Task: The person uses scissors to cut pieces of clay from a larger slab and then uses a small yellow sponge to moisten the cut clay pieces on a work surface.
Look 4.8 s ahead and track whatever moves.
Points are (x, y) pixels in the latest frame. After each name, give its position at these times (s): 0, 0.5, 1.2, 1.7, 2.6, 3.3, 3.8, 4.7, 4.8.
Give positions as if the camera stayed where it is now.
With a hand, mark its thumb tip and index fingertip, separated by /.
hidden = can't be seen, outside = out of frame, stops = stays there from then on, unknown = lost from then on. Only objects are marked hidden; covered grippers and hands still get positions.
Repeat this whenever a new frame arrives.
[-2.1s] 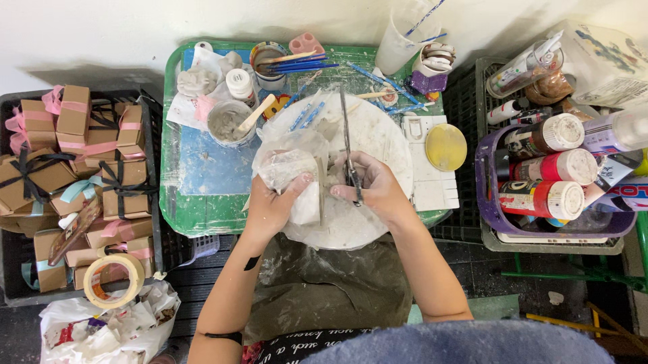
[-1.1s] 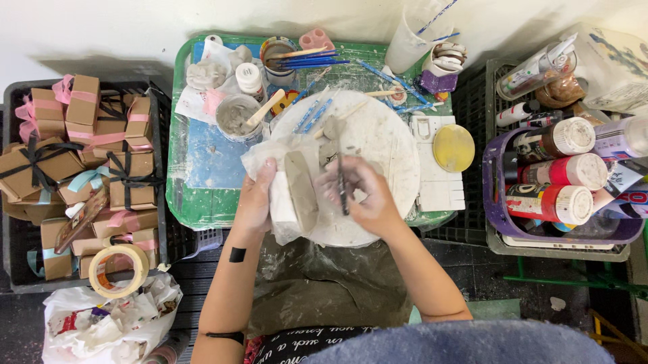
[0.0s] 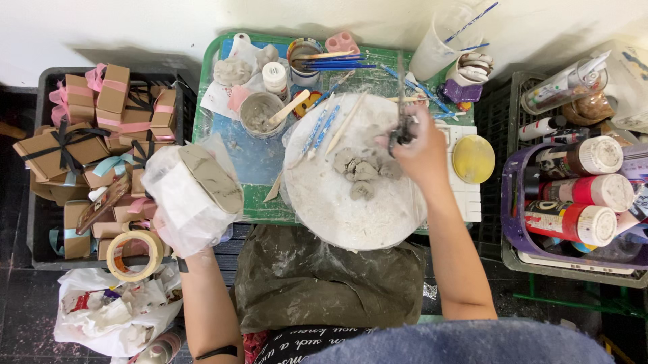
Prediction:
black-handled metal scissors: (402, 111) (407, 132) (271, 190) (264, 197) stops
clay slab in plastic wrap: (196, 194) (176, 204) (155, 210) (159, 209) (191, 201) (234, 194) (202, 165) (215, 165) (221, 162)
left hand: (157, 188)/(173, 158) (143, 197)/(155, 168) (125, 209)/(131, 182) (133, 213)/(138, 189) (185, 188)/(167, 173) (218, 188)/(211, 162) (173, 154)/(176, 148) (218, 185)/(181, 178) (229, 193)/(197, 178)
right hand: (372, 138)/(401, 116) (399, 151)/(416, 133) (287, 217)/(287, 192) (241, 170)/(240, 170) (350, 162)/(353, 157) (231, 158)/(234, 155) (251, 171)/(246, 144) (369, 247)/(366, 242) (363, 257)/(353, 254)

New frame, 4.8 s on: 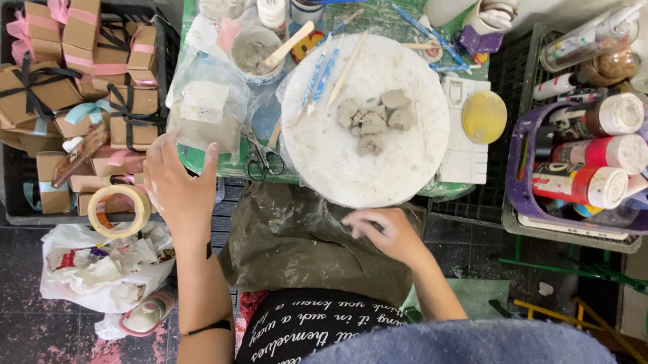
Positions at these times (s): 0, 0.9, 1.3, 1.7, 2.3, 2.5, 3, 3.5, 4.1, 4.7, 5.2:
round yellow sponge: (484, 116) (484, 116) (484, 116) (484, 116) (484, 116) (484, 116) (484, 116) (484, 116) (484, 116) (484, 116) (473, 107)
left hand: (216, 151)/(178, 134) (262, 159)/(255, 142) (288, 156)/(281, 134) (319, 148)/(316, 131) (328, 123)/(334, 103) (330, 112)/(332, 101) (333, 83)/(336, 71) (345, 131)/(347, 101) (342, 159)/(353, 141) (337, 142)/(345, 105) (342, 130)/(351, 103)
right hand: (360, 221)/(350, 218) (331, 258)/(328, 253) (326, 271)/(321, 266) (357, 255)/(342, 244) (351, 153)/(355, 118) (357, 164)/(367, 121) (344, 168)/(341, 121) (373, 143)/(379, 101) (384, 132)/(378, 121) (382, 139)/(386, 127) (450, 118)/(490, 96)

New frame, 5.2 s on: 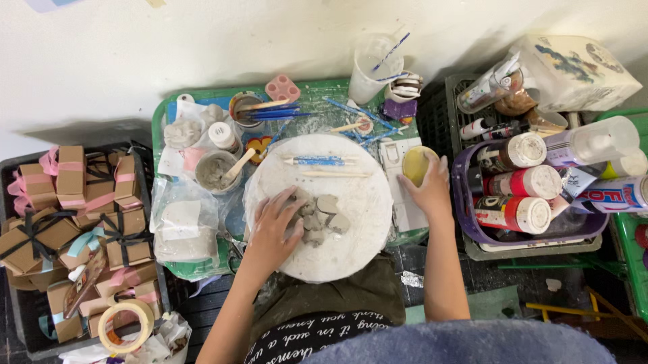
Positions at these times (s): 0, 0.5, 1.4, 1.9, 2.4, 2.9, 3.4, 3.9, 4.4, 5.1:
round yellow sponge: (418, 165) (417, 164) (374, 60) (393, 49) (331, 213) (323, 227) (326, 212) (337, 224) (314, 242) (308, 221)
left hand: (300, 226)/(303, 202) (307, 224)/(305, 200) (305, 222)/(296, 197) (300, 222)/(294, 199) (285, 219)/(286, 197) (282, 224)/(286, 202) (285, 224)/(289, 203) (285, 222)/(289, 202) (284, 221)/(289, 201) (280, 220)/(283, 198)
right hand: (401, 178)/(430, 152) (414, 166)/(422, 149) (373, 65)/(384, 37) (392, 52)/(404, 23) (339, 212)/(336, 189) (332, 240)/(327, 216) (338, 225)/(332, 213) (347, 232)/(345, 224) (332, 254)/(317, 240) (324, 234)/(308, 216)

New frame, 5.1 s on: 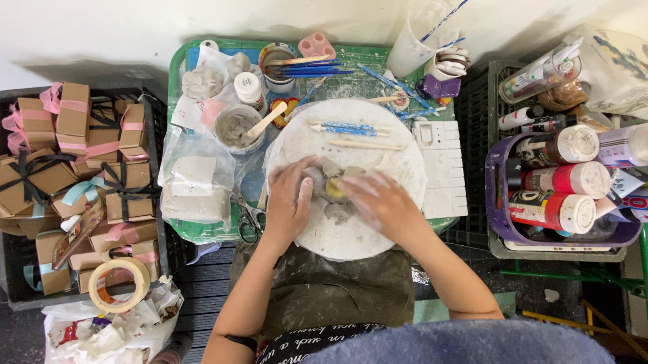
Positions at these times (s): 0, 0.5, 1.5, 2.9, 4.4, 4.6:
round yellow sponge: (336, 187) (321, 166) (316, 190) (337, 174) (353, 185) (344, 177)
left hand: (308, 182)/(313, 159) (302, 180)/(306, 157) (296, 190)/(300, 157) (302, 201)/(309, 165) (311, 190)/(316, 158) (311, 190)/(315, 157)
right hand: (350, 203)/(337, 181) (338, 184)/(325, 167) (333, 204)/(314, 199) (356, 188)/(340, 175) (365, 187)/(349, 179) (360, 180)/(341, 171)

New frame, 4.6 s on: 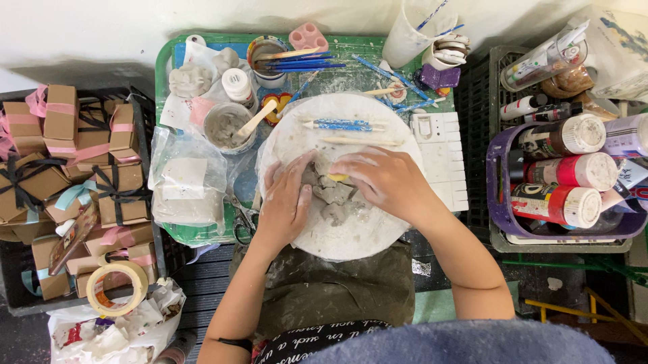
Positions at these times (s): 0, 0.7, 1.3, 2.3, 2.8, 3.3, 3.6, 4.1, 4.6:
round yellow sponge: (337, 175) (349, 171) (353, 197) (363, 191) (362, 200) (361, 196) (363, 191) (377, 187) (351, 176)
right hand: (355, 177)/(334, 170) (371, 176)/(346, 165) (373, 205)/(344, 190) (380, 196)/(359, 187) (369, 211)/(355, 197) (365, 211)/(355, 197) (369, 204)/(362, 190) (383, 181)/(369, 179) (354, 178)/(350, 169)

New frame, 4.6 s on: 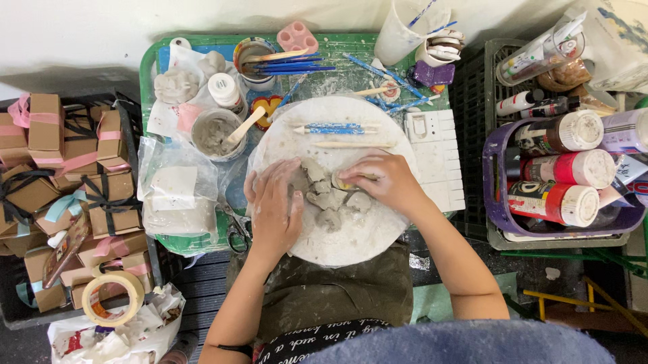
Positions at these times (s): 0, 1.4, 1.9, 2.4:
round yellow sponge: (344, 181) hidden (314, 170) (326, 158)
right hand: (347, 184)/(342, 174) (331, 208)/(332, 204) (312, 173)/(313, 164) (325, 155)/(325, 150)

